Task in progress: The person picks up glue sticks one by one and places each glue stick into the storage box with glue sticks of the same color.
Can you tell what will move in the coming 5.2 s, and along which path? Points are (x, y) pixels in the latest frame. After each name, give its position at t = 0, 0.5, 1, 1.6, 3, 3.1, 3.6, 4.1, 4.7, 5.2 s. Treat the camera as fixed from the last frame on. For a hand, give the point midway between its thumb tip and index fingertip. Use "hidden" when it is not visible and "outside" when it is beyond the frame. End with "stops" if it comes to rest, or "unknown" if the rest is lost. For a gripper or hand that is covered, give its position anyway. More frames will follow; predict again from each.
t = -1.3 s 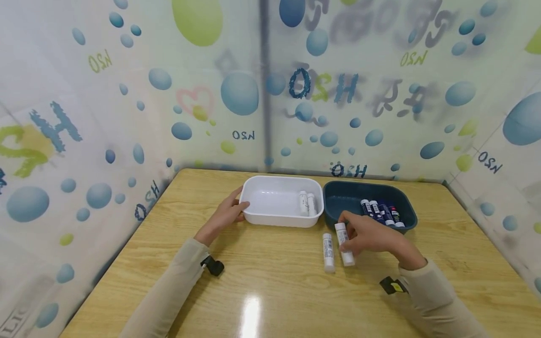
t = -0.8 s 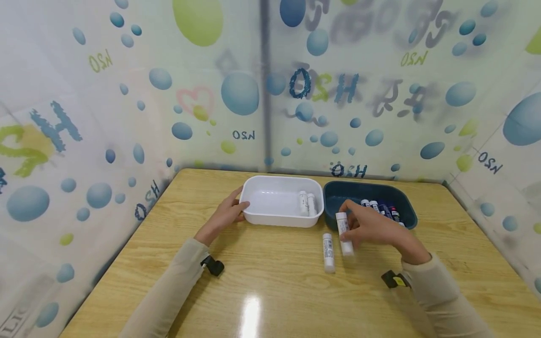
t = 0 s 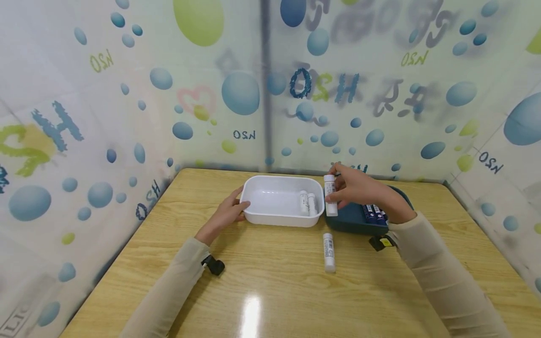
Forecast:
white glue stick: (330, 195) (319, 182) (314, 175) (305, 181) (296, 194) (295, 195) (296, 198) (296, 199) (296, 202) (296, 204)
right hand: (322, 189) (311, 176) (305, 171) (299, 176) (288, 187) (287, 188) (288, 191) (289, 191) (290, 194) (290, 196)

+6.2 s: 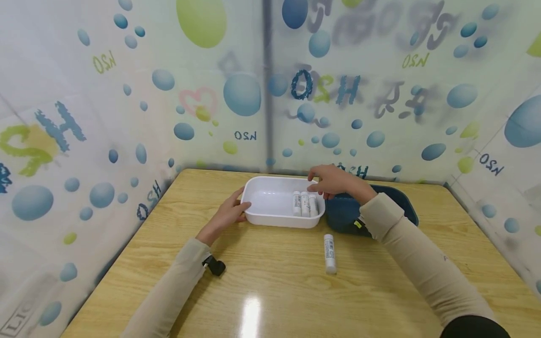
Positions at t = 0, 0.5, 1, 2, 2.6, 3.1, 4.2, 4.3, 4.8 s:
right hand: (303, 187) (318, 203) (328, 221) (327, 241) (322, 243) stops

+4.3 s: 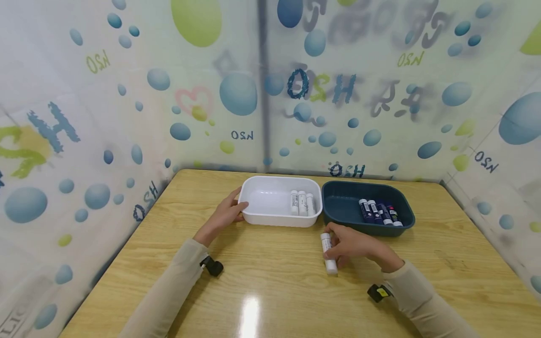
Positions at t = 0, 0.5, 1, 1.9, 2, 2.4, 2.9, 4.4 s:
white glue stick: (329, 253) (328, 252) (328, 250) (327, 235) (326, 230) (322, 212) (312, 193) (289, 176)
right hand: (319, 247) (318, 245) (319, 244) (317, 228) (317, 224) (313, 205) (304, 185) (282, 172)

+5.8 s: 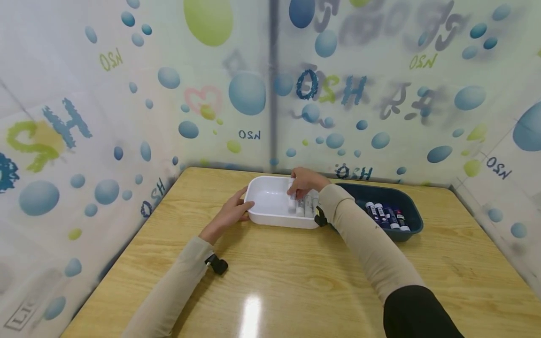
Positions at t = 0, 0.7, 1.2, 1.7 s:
right hand: (285, 187) (286, 194) (287, 199) (288, 195)

